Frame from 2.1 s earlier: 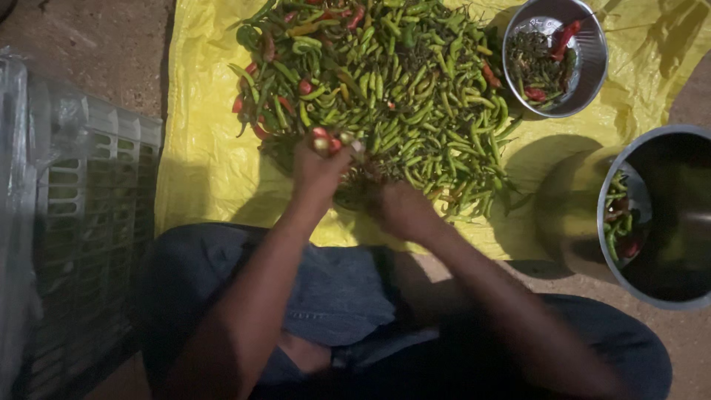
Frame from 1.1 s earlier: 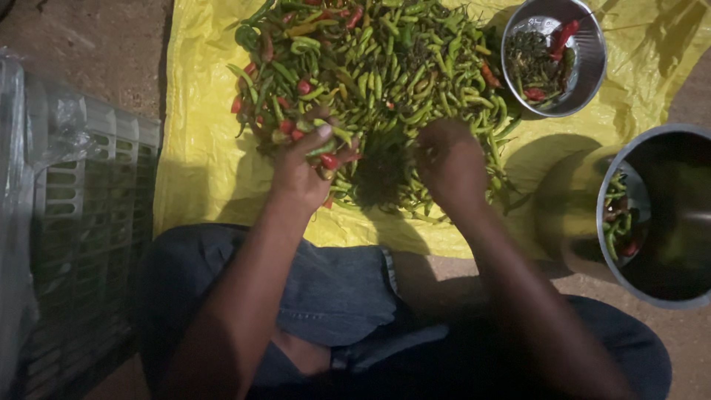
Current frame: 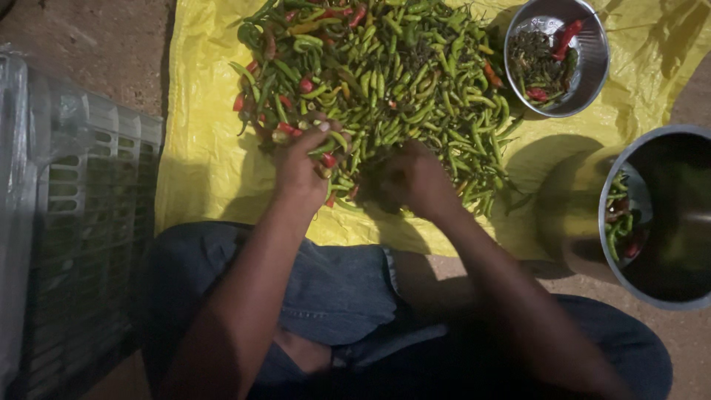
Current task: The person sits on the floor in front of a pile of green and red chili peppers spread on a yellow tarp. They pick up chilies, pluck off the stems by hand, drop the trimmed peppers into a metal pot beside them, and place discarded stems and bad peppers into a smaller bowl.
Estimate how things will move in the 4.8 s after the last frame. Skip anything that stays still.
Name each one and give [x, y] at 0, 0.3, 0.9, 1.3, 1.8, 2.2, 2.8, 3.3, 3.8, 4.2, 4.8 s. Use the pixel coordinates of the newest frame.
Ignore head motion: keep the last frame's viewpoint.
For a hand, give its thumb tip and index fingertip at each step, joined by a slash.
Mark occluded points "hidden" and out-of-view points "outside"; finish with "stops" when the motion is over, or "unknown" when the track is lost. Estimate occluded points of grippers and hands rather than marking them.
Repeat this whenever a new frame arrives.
bunch of red and green chilies: [317, 144] [316, 144] [318, 146] [323, 144] [319, 141] [348, 160] [352, 155] [330, 139] [335, 144] [348, 154] [344, 155]
left hand: [326, 129]/[321, 117] [329, 127]/[322, 116] [331, 131]/[325, 120] [349, 144]/[343, 131] [347, 142]/[338, 128] [374, 157]/[378, 152] [384, 162]/[376, 154] [356, 137]/[351, 129] [331, 119]/[351, 116] [360, 148]/[363, 139] [367, 152]/[365, 149]
right hand: [386, 187]/[385, 174] [410, 162]/[411, 161] [469, 118]/[482, 100] [386, 196]/[390, 178] [377, 183]/[371, 173] [386, 169]/[385, 169] [401, 152]/[404, 159] [423, 136]/[433, 133] [393, 176]/[410, 182] [414, 156]/[412, 168] [376, 179]/[385, 179]

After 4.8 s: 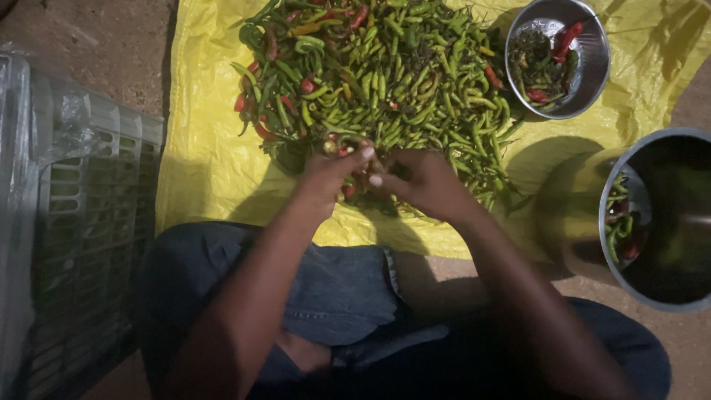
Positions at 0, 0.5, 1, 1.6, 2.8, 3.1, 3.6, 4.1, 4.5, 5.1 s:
bunch of red and green chilies: [344, 156] [344, 151] [340, 151] [326, 147] hidden hidden [624, 238] stops
handful of mostly green chilies: hidden hidden hidden hidden hidden hidden hidden [306, 22] [317, 17] [328, 36]
left hand: [368, 152]/[366, 150] [375, 152]/[365, 146] [342, 133]/[339, 133] [308, 122]/[315, 127] outside [678, 277]/[699, 233] [286, 100]/[266, 79] [312, 39]/outside [317, 62]/[340, 1] [323, 51]/[332, 10]
right hand: [376, 180]/[386, 179] [385, 161]/[393, 175] [445, 117]/[457, 116] [422, 153]/[432, 136] [390, 181]/[404, 128] [391, 185]/[403, 129] [389, 177]/[404, 129] [385, 185]/[405, 131] stops

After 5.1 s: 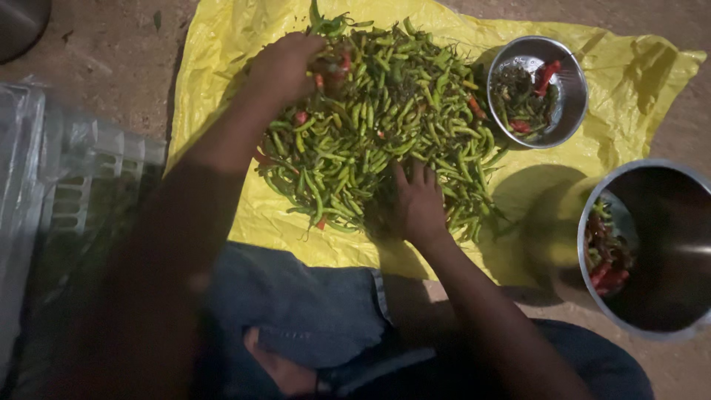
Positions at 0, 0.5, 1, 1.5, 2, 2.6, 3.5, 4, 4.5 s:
handful of mostly green chilies: [324, 69] [348, 187] [350, 221] [350, 221] hidden hidden hidden hidden hidden
bunch of red and green chilies: hidden hidden [353, 179] [363, 171] [361, 181] [359, 179] [347, 179] [358, 188] [368, 202]
left hand: [320, 83]/[329, 46] [366, 192]/[356, 170] [358, 186]/[355, 170] [363, 184]/[352, 175] [367, 191]/[368, 174] [372, 190]/[369, 181] [357, 172]/[347, 160] [373, 188]/[375, 181] [382, 195]/[383, 193]
right hand: [381, 208]/[397, 160] [390, 209]/[394, 160] [405, 180]/[407, 162] [389, 181]/[383, 181] [382, 184]/[384, 173] [387, 190]/[387, 187] [372, 199]/[362, 185] [389, 177]/[387, 176] [400, 180]/[408, 178]

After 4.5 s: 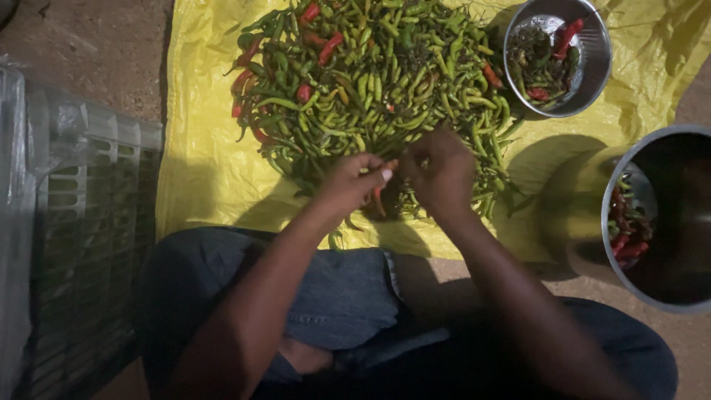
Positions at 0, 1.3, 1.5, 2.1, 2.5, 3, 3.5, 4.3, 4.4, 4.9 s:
bunch of red and green chilies: [375, 180] [340, 154] [348, 159] [360, 165] [363, 164] [323, 146] [351, 151] [364, 164] [364, 164] [331, 139]
left hand: [390, 172]/[391, 171] [358, 144]/[364, 145] [347, 159]/[355, 139] [384, 165]/[383, 155] [379, 164]/[367, 160] [340, 125]/[345, 136] [373, 151]/[375, 144] [391, 167]/[374, 174] [391, 172]/[388, 168] [362, 132]/[352, 145]
right hand: [409, 156]/[417, 153] [386, 169]/[384, 150] [378, 185]/[369, 161] [400, 150]/[395, 153] [409, 151]/[415, 154] [369, 192]/[366, 174] [380, 165]/[375, 171] [400, 150]/[402, 154] [412, 145]/[411, 157] [381, 202]/[379, 188]

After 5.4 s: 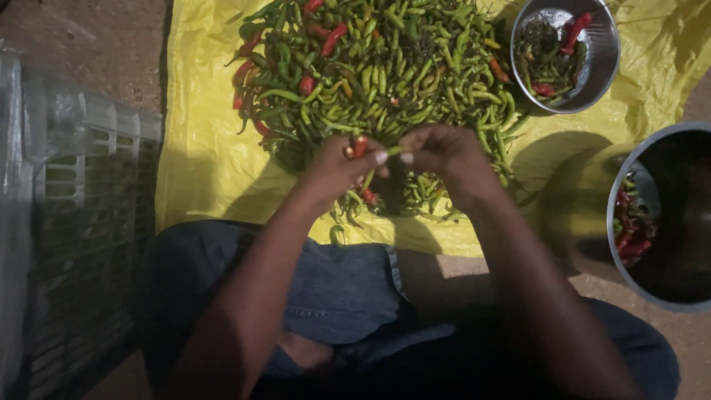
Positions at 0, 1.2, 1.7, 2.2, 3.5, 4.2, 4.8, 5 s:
bunch of red and green chilies: [359, 150] [357, 151] [310, 126] [359, 152] [342, 130] [343, 130] [283, 101] [308, 104]
left hand: [385, 156]/[386, 161] [384, 151]/[389, 157] [334, 108]/[327, 123] [379, 162]/[359, 169] [365, 135]/[363, 115] [372, 133]/[357, 113] [278, 89]/[293, 80] [329, 108]/[327, 94]
right hand: [405, 158]/[405, 150] [401, 151]/[407, 146] [368, 189]/[374, 179] [392, 174]/[395, 173] [389, 156]/[388, 170] [400, 150]/[410, 158] [352, 220]/[332, 197] [358, 209]/[343, 187]

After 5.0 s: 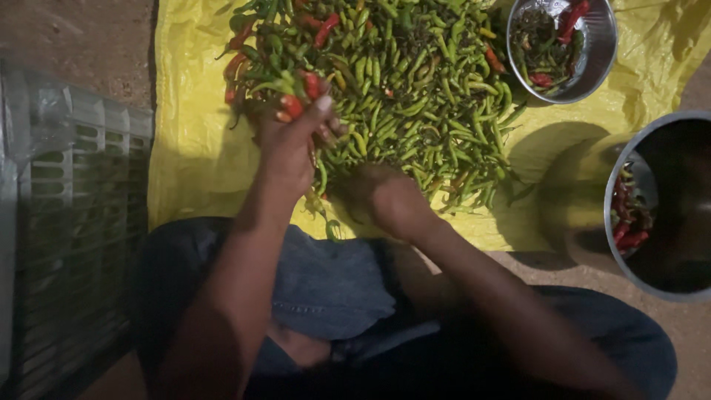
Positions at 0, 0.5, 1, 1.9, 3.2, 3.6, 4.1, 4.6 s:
bunch of red and green chilies: [301, 98] [318, 112] [362, 149] [362, 156] [343, 134] [341, 126] [303, 109] [349, 132]
left hand: [323, 101]/[321, 86] [342, 116]/[336, 110] [383, 163]/[375, 156] [387, 168]/[378, 169] [369, 134]/[365, 129] [366, 132]/[364, 124] [333, 109]/[324, 99] [371, 146]/[365, 134]
right hand: [355, 203]/[339, 181] [360, 186]/[356, 178] [389, 140]/[391, 139] [415, 137]/[419, 137] [376, 164]/[376, 161] [377, 161]/[375, 162] [370, 197]/[371, 192] [391, 155]/[389, 149]

